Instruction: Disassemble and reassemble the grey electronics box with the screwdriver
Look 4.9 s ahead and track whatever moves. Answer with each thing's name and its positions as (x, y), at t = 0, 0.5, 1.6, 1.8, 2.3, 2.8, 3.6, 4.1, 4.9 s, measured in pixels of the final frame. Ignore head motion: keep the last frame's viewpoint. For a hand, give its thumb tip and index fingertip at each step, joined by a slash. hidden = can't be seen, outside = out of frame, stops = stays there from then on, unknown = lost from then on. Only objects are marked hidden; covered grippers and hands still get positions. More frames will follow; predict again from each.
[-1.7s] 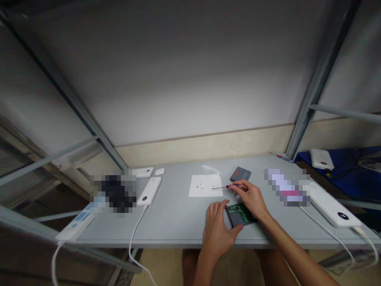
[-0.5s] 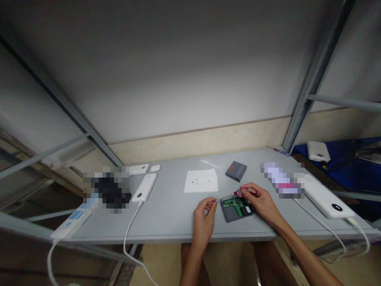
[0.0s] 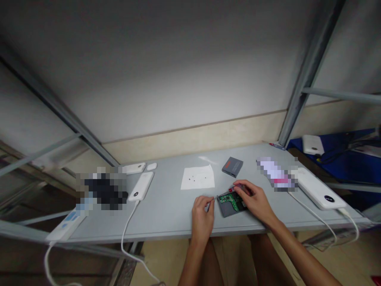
small red-handled screwdriver: (231, 191) (233, 193) (239, 188) (243, 186) (247, 183) (240, 176) (240, 179) (237, 179) (226, 179)
left hand: (213, 200)/(216, 201) (213, 203)/(219, 201) (227, 213)/(218, 191) (227, 214)/(221, 194) (217, 203)/(218, 191) (225, 193)/(227, 191) stops
right hand: (235, 188)/(234, 186) (233, 192)/(234, 190) (244, 185)/(243, 183) (247, 182)/(247, 183) (251, 178)/(250, 180) (243, 167)/(241, 172) (242, 169)/(240, 176) (238, 170)/(237, 177) (224, 177)/(219, 180)

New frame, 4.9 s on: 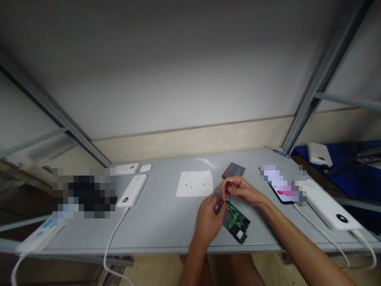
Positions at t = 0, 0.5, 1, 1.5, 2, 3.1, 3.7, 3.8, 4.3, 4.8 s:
left hand: (224, 203)/(227, 204) (224, 204)/(227, 203) (224, 203)/(227, 202) (225, 203)/(229, 198) (231, 199)/(236, 200) (233, 198)/(237, 200) (235, 201)/(236, 199) (234, 201)/(238, 201) stops
right hand: (227, 189)/(220, 191) (227, 182)/(222, 178) (230, 185)/(226, 182) (232, 182)/(230, 187) (233, 191)/(230, 187) (235, 191)/(230, 184) (234, 194)/(236, 187) (237, 192)/(231, 186) (240, 183)/(236, 188) (236, 186)/(227, 190)

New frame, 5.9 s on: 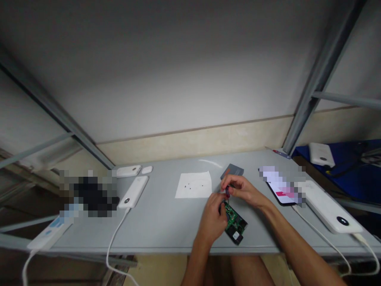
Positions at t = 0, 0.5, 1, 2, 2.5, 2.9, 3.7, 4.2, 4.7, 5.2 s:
small red-handled screwdriver: (227, 192) (223, 176) (217, 180) (218, 184) stops
open grey electronics box with green circuit board: (233, 222) (215, 209) (208, 210) stops
left hand: (223, 204)/(230, 202) (204, 207)/(210, 198) (193, 202)/(194, 197) (198, 192)/(199, 192) (195, 193)/(197, 194) (198, 194)/(199, 195) stops
right hand: (228, 191)/(225, 192) (226, 172)/(228, 173) (222, 178)/(224, 178) stops

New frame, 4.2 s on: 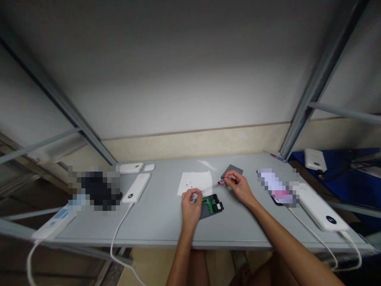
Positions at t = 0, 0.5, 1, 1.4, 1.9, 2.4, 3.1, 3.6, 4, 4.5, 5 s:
left hand: (200, 193)/(201, 193) (200, 193)/(202, 193) (202, 193)/(203, 194) (201, 193)/(202, 194) (202, 193)/(205, 194) (203, 192)/(204, 192) (219, 210)/(215, 195) (223, 213)/(217, 197) stops
right hand: (224, 178)/(226, 180) (225, 178)/(226, 179) (224, 179)/(226, 179) (224, 179)/(227, 179) (224, 179)/(225, 177) (224, 179)/(223, 176) (224, 183)/(222, 180) (221, 187)/(220, 185) stops

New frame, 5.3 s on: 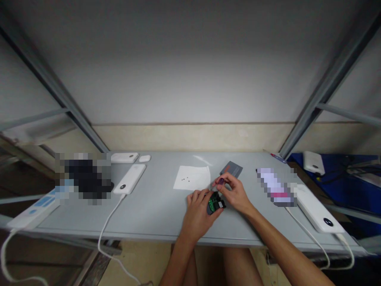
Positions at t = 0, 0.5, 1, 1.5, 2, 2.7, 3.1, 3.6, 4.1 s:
small red-handled screwdriver: (220, 184) (219, 184) (220, 180) (223, 180) (224, 182) (224, 182) (227, 182) (228, 180) (227, 177)
left hand: (220, 208)/(216, 192) (221, 209)/(218, 194) (221, 208)/(217, 193) (221, 209)/(218, 192) (214, 203)/(217, 202) (215, 203)/(217, 202) (216, 204)/(215, 204) (209, 195)/(212, 200) (211, 199)/(214, 197)
right hand: (216, 185)/(218, 185) (220, 178)/(212, 182) (222, 174)/(214, 178) (225, 173)/(222, 175) (230, 170)/(229, 172) (229, 170)/(231, 171) (228, 169)/(229, 171) (230, 169)/(228, 169) (234, 165)/(229, 166)

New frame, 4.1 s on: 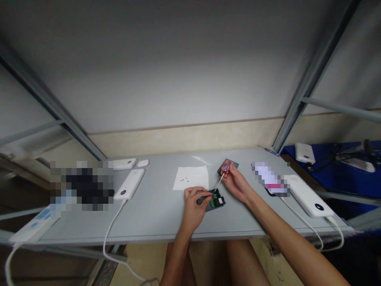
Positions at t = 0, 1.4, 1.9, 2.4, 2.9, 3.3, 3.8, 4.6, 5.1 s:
small red-handled screwdriver: (223, 174) (218, 177) (217, 177) (218, 177) (216, 179) (217, 179) (221, 180) (220, 181) (217, 180)
left hand: (210, 196)/(213, 195) (205, 193)/(206, 193) (203, 193)/(205, 194) (204, 194)/(207, 195) (203, 193)/(205, 193) (207, 195)/(207, 187) (219, 206)/(216, 191) stops
right hand: (229, 162)/(225, 164) (226, 167)/(221, 171) (222, 171)/(219, 174) (223, 172)/(219, 175) (219, 175)/(218, 176) (221, 174)/(219, 176) (225, 173)/(221, 178) (220, 176)/(217, 181) (215, 179)/(217, 181)

